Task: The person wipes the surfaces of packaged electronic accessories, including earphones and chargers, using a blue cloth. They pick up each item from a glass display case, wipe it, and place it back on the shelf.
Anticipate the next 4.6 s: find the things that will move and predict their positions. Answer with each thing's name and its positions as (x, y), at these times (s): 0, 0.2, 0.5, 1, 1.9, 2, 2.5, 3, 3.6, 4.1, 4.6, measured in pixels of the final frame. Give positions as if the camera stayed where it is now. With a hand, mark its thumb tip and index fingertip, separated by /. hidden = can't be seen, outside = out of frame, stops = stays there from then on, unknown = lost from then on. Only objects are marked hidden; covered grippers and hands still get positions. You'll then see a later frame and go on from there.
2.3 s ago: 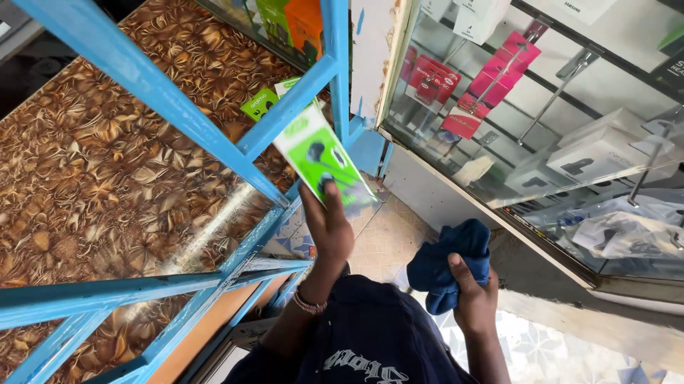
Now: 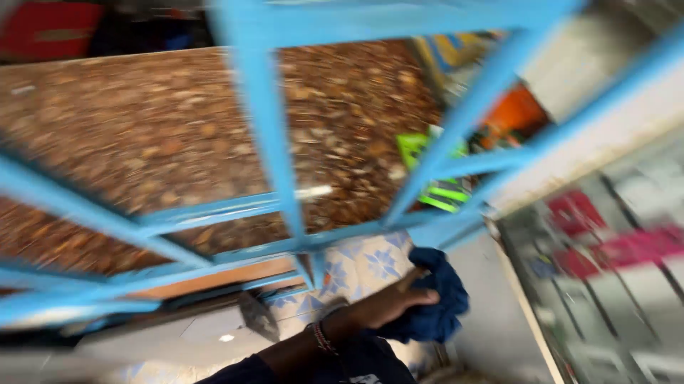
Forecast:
blue cloth: (436, 299) (480, 308) outside outside (552, 352) (539, 350) (486, 366) (493, 363) (467, 350) outside outside
lime green Oraimo earphone box: hidden hidden (500, 364) (516, 354) (519, 325) (527, 317) (512, 299) (539, 328) (510, 286) (459, 155) (462, 181)
left hand: (435, 294)/(435, 271) (462, 313)/(469, 292) outside (503, 370)/(562, 345) (530, 307)/(551, 356) (539, 292)/(568, 351) (520, 269)/(555, 287) (530, 321)/(542, 289) (517, 285)/(514, 254) (477, 174)/(427, 139) outside/(520, 342)

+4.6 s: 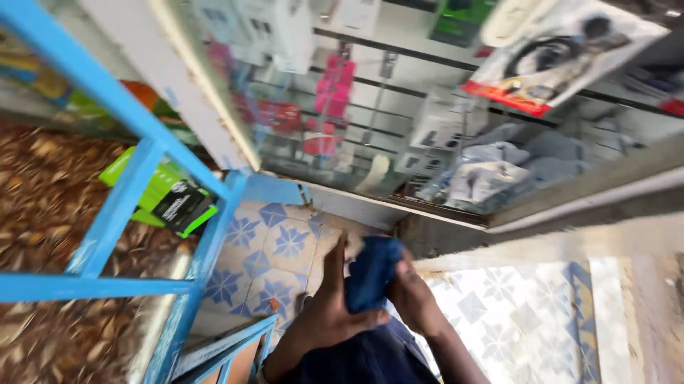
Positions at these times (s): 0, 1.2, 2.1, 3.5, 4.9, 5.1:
blue cloth: (371, 274) (280, 280) (331, 254) (370, 249) (352, 246) (341, 255)
green and white Punex earphone box: (462, 19) (501, 28) outside (339, 275) (326, 223) (327, 223)
left hand: (376, 304)/(337, 235) (311, 306)/(298, 275) (323, 280)/(335, 254) (340, 252)/(366, 236) (314, 232)/(356, 195) (304, 232)/(383, 222)
right hand: (402, 262)/(381, 245) (441, 104)/(468, 74) (564, 175)/(530, 180) (358, 288)/(372, 233) (340, 296)/(343, 239) (334, 294)/(340, 237)

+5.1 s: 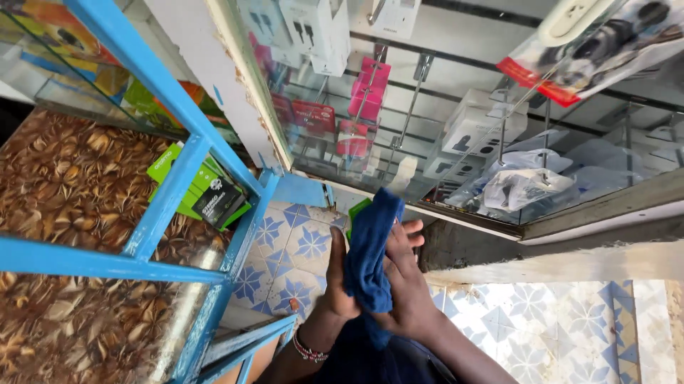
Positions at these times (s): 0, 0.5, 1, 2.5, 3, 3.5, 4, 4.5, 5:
blue cloth: (372, 256) (371, 257) (379, 277) (421, 260) (409, 259) (434, 254) (598, 184) outside outside
green and white Punex earphone box: (359, 224) (344, 224) (331, 226) (178, 201) stops
left hand: (336, 231)/(414, 225) (356, 248)/(356, 206) (344, 231)/(298, 199) (403, 301)/(376, 248) (393, 261)/(398, 250) (438, 281)/(426, 251) (388, 251)/(398, 235) (337, 253)/(347, 250) (358, 247)/(368, 244)
right hand: (364, 294)/(372, 238) (354, 304)/(371, 251) (365, 294)/(378, 283) (418, 268)/(416, 267) (424, 281)/(442, 288) (480, 267)/(422, 254) (573, 228)/(670, 146) outside (525, 34)/outside

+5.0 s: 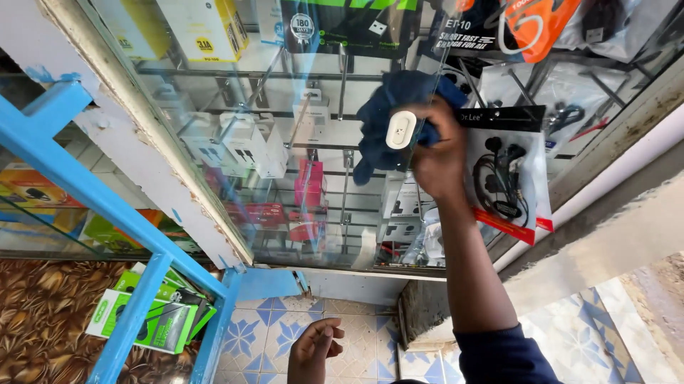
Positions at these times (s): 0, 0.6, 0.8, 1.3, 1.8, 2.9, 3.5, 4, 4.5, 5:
blue cloth: (393, 119) (331, 84) (329, 93) (332, 132) (347, 128) outside outside outside outside outside
lime green Oraimo earphone box: (162, 290) (162, 290) (162, 290) (162, 290) (162, 290) (162, 290) (162, 290) (223, 329) (286, 370) (328, 363)
green and white Punex earphone box: (142, 321) (142, 321) (142, 321) (142, 321) (142, 321) (142, 321) (142, 321) (131, 316) (314, 340) (508, 138)
left hand: (328, 326)/(339, 321) (309, 337)/(320, 334) (301, 340)/(312, 335) (309, 336)/(320, 331) (305, 346)/(314, 340) (298, 363)/(305, 350) outside outside (304, 378)/(290, 337) (340, 354)/(330, 320)
right hand: (402, 138)/(407, 114) (331, 85)/(329, 62) (339, 92)/(326, 70) (349, 145)/(343, 108) (369, 133)/(370, 96) outside/(298, 342) (179, 360)/(169, 320) (158, 363)/(153, 300) outside/(337, 308) (526, 162)/(550, 103)

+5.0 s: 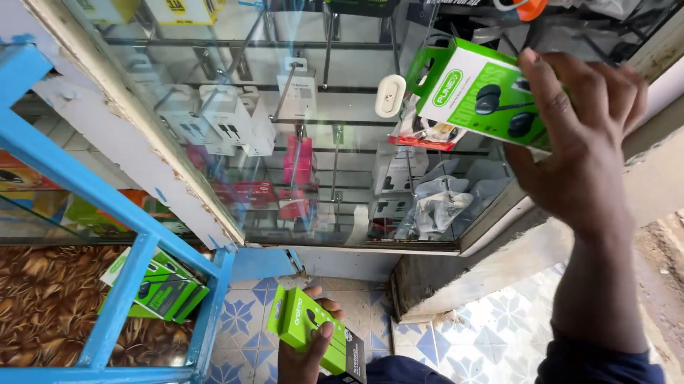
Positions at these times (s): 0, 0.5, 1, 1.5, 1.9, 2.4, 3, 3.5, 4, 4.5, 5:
green and white Punex earphone box: (155, 282) (155, 282) (155, 282) (155, 282) (155, 282) (155, 282) (155, 282) (155, 282) (155, 282) (142, 282) (121, 307)
lime green Oraimo earphone box: (318, 335) (306, 337) (308, 343) (300, 355) (322, 348) (494, 126) (469, 126) (459, 107) (401, 119) stops
green and white Punex earphone box: (486, 98) (482, 76) (457, 129) (416, 127) (381, 116) stops
left hand: (327, 324)/(318, 293) (315, 325)/(304, 301) (314, 326)/(303, 303) (302, 337)/(292, 314) (288, 338)/(313, 289) (334, 316)/(358, 308) (311, 324)/(331, 314) (325, 326)/(341, 317) (286, 350)/(306, 335) outside/(268, 368) outside/(235, 375)
right hand: (507, 128)/(531, 62) (523, 110)/(503, 25) (426, 180)/(500, 100) (398, 147)/(448, 123) (363, 294)/(359, 289) (525, 144)/(533, 98) (489, 131)/(497, 88) (476, 116)/(484, 124) (319, 264)/(315, 264) (71, 350)/(80, 294) (77, 380)/(80, 310)

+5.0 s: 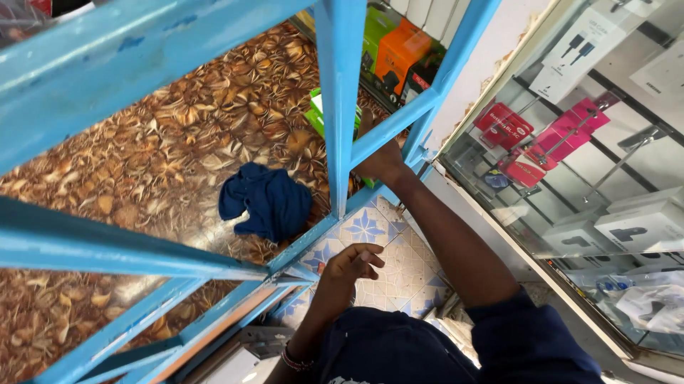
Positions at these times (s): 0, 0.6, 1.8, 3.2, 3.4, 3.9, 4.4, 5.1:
green and white Punex earphone box: (344, 130) (462, 261) outside outside stops
green and white Punex earphone box: hidden (433, 255) (427, 272) (426, 275) (446, 271) outside outside outside
lime green Oraimo earphone box: hidden (417, 243) (406, 244) (404, 247) (414, 235) (421, 262) (411, 256) (417, 261)
left hand: (365, 251)/(380, 251) (449, 264)/(460, 255) (446, 248)/(461, 246) (448, 256)/(461, 248) (463, 271)/(468, 253) (470, 279)/(479, 259) (456, 275)/(463, 253) (468, 281)/(473, 260)
right hand: (319, 160)/(342, 111) (450, 297)/(480, 247) outside (654, 296)/(675, 295) (473, 317)/(509, 259) outside outside outside

